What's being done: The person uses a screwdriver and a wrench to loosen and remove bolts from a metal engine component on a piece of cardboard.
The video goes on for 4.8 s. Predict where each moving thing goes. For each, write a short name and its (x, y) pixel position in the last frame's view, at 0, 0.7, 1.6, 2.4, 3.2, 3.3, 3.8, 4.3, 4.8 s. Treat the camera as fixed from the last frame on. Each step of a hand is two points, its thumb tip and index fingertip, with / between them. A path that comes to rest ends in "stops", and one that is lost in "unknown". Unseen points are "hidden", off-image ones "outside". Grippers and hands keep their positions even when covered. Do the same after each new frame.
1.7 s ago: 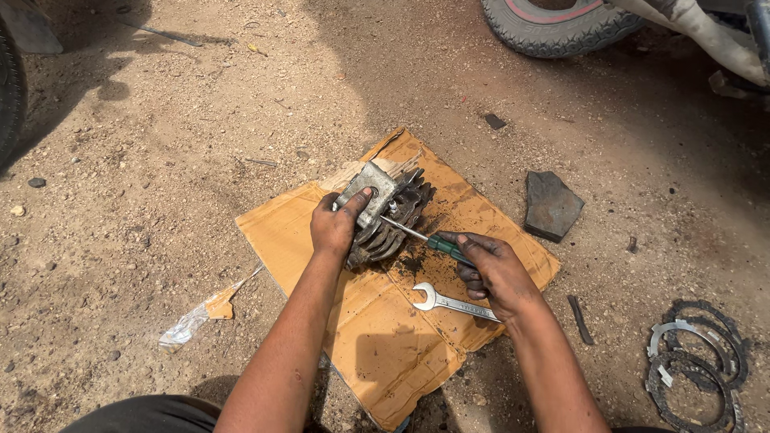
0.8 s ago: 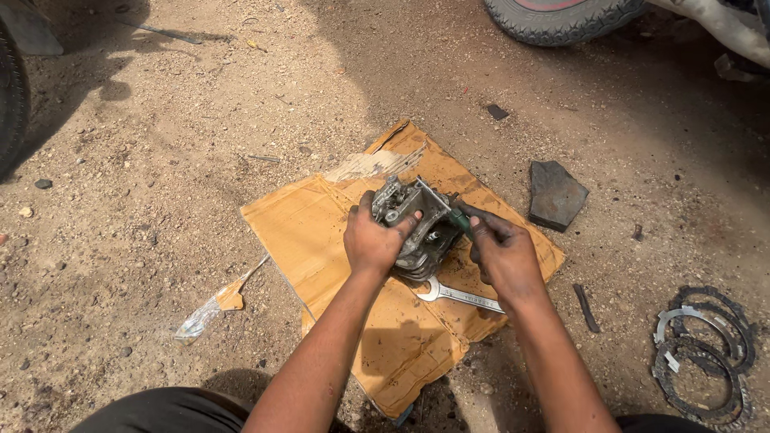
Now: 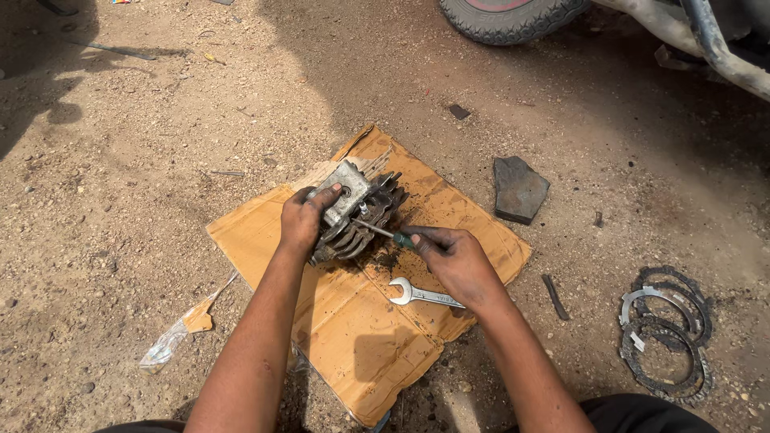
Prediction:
green-handled screwdriver: (397, 237) (373, 245) (398, 238) (380, 246) (392, 239) (392, 245) (378, 253) (396, 244) (389, 246)
right hand: (411, 242)/(405, 233) (383, 256)/(380, 241) (417, 244)/(411, 240) (390, 254)/(384, 237) (404, 257)/(402, 239) (407, 265)/(404, 248) (388, 264)/(383, 249) (409, 252)/(404, 242) (405, 254)/(391, 243)

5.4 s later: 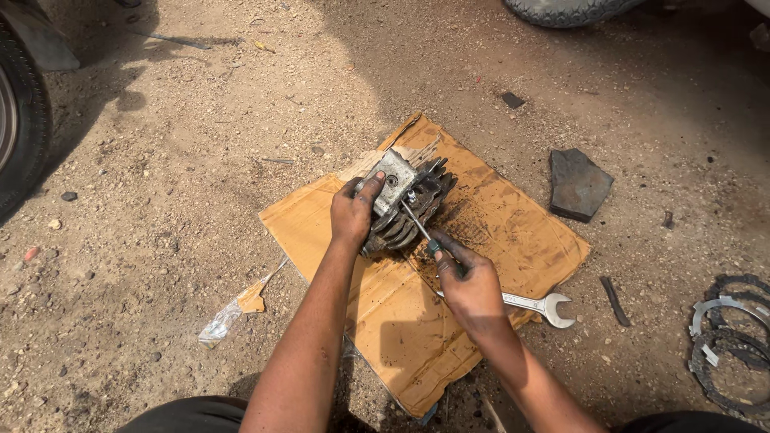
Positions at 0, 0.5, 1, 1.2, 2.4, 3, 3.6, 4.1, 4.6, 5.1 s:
finned metal cylinder head: (403, 203) (406, 205) (400, 204) (401, 203) (404, 208) (408, 221) (408, 207) (405, 203) (399, 205) (395, 205)
green-handled screwdriver: (430, 241) (444, 236) (434, 237) (428, 240) (442, 257) (445, 273) (454, 280) (420, 300) (420, 282) (469, 243)
left hand: (379, 174)/(356, 180) (388, 178)/(358, 176) (378, 179)/(358, 180) (378, 177)/(357, 180) (388, 190)/(359, 183) (396, 205)/(360, 186) (390, 193)/(359, 184) (382, 183)/(357, 178) stops
right hand: (435, 256)/(433, 237) (457, 254)/(457, 237) (447, 252)/(440, 232) (435, 262)/(432, 237) (451, 287)/(449, 257) (454, 301)/(453, 260) (454, 299)/(468, 201) (448, 289)/(472, 274) (413, 309)/(425, 301) (503, 246)/(496, 239)

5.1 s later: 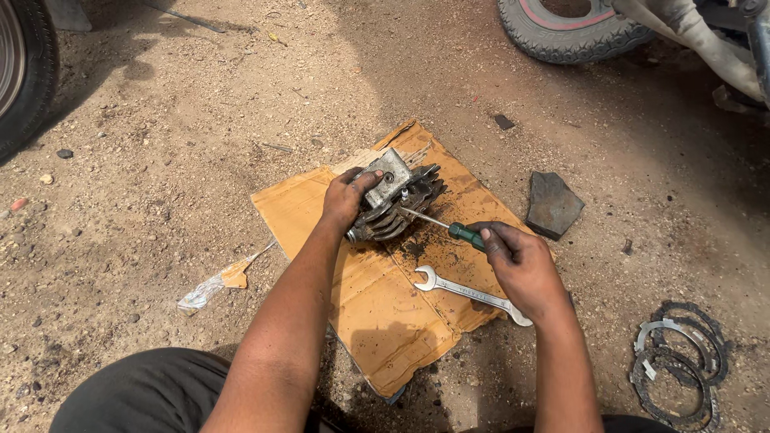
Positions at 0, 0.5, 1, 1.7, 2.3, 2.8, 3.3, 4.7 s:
finned metal cylinder head: (392, 198) (393, 196) (393, 197) (363, 191) (372, 189) (392, 192) (401, 201) (383, 189)
green-handled screwdriver: (452, 229) (433, 223) (434, 224) (461, 215) (431, 208) (425, 208) (436, 215) (455, 200)
left hand: (378, 176)/(360, 172) (376, 175)/(352, 173) (376, 176)/(353, 174) (333, 176)/(339, 181) (349, 169)/(355, 175) (371, 174)/(372, 177) (388, 182)/(376, 171) (361, 169)/(360, 174)
right hand: (481, 236)/(476, 232) (451, 232)/(451, 226) (451, 239)/(451, 227) (480, 237)/(472, 226) (454, 227)/(451, 208) (439, 228)/(442, 213) (450, 223)/(454, 216) (479, 216)/(479, 207)

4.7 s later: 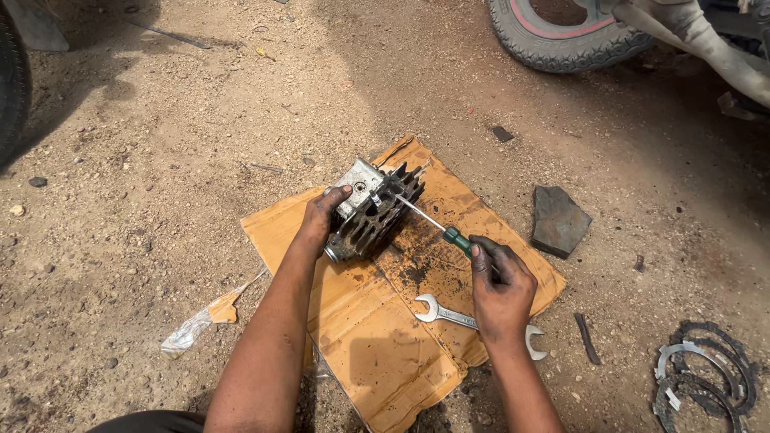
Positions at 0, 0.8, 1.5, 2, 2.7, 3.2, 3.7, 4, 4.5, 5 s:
finned metal cylinder head: (372, 210) (389, 229) (390, 223) (398, 235) (398, 241) (407, 264) (403, 258) stops
green-handled screwdriver: (448, 232) (435, 259) (394, 272) (415, 276) (417, 283) (416, 312) (434, 310) (425, 310) (426, 299) (438, 300)
left hand: (347, 191)/(347, 194) (371, 211)/(374, 192) (374, 202)/(376, 206) (386, 216)/(387, 192) (391, 226)/(389, 196) (396, 259)/(395, 207) (395, 251)/(393, 204) (397, 249)/(394, 205) (394, 247)/(392, 202) (395, 243)/(394, 204)
right hand: (475, 248)/(475, 237) (458, 263)/(460, 255) (392, 307)/(403, 287) (421, 291)/(428, 283) (425, 288)/(434, 276) (422, 340)/(432, 331) (448, 336)/(441, 308) (443, 341)/(436, 322) (441, 335)/(437, 317) (453, 328)/(451, 309)

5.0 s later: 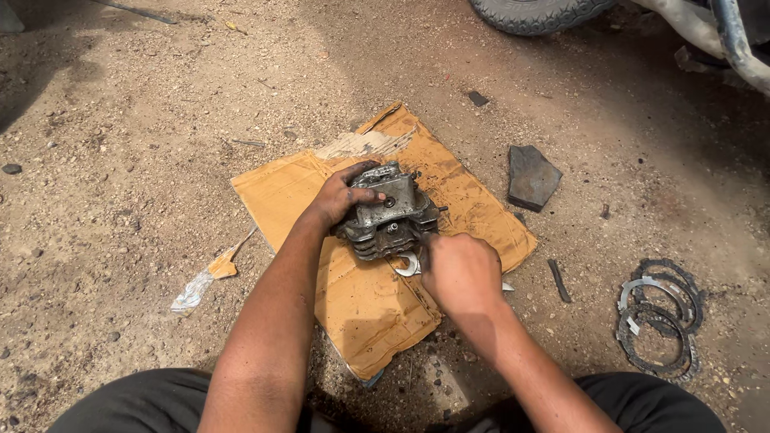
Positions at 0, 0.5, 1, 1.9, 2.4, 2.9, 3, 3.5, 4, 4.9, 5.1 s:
finned metal cylinder head: (389, 212) (385, 205) (385, 207) (384, 206) (398, 226) (395, 228) (396, 228) (396, 230) (396, 228) (392, 233) (389, 236)
green-handled screwdriver: (422, 248) (434, 245) (422, 242) (436, 244) (481, 233) (458, 255) (451, 245) (448, 248) (451, 247) (492, 226) (492, 226)
left hand: (380, 201)/(377, 167) (376, 188)/(377, 160) (376, 187)/(375, 163) (376, 189)/(375, 163) (394, 240)/(385, 179) (394, 244)/(387, 184) (393, 245)/(388, 184) (394, 248)/(389, 186) (391, 244)/(385, 184) (366, 197)/(327, 190) (353, 209)/(343, 233)
right hand: (437, 271)/(435, 255) (444, 271)/(444, 255) (442, 283)/(441, 257) (458, 269)/(456, 245) (498, 256)/(499, 239) (477, 292)/(474, 274) (462, 285)/(462, 274) (464, 286)/(465, 275) (465, 290)/(464, 277) (439, 220)/(446, 217) (429, 215)/(424, 223)

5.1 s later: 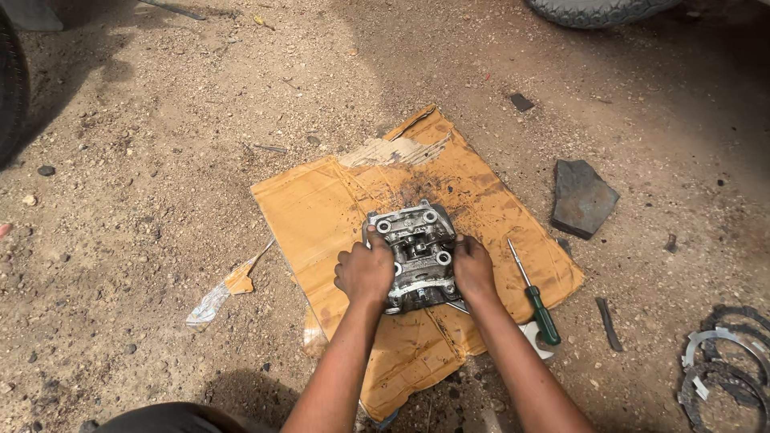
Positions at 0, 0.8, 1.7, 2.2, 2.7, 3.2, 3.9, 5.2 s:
finned metal cylinder head: (413, 255) (433, 219) (484, 182) (409, 236) (425, 239) (417, 205) (422, 176) (422, 176)
left hand: (374, 229)/(363, 251) (422, 212)/(375, 193) (465, 178)/(347, 109) (376, 232)/(340, 218) (397, 236)/(338, 200) (371, 197)/(319, 191) (392, 221)/(388, 215) (356, 325)/(311, 312)
right hand: (458, 233)/(452, 240) (473, 212)/(475, 207) (527, 203)/(524, 181) (450, 238)/(453, 223) (460, 252)/(466, 219) (481, 209)/(482, 203) (476, 213)/(469, 198) (548, 289)/(558, 260)

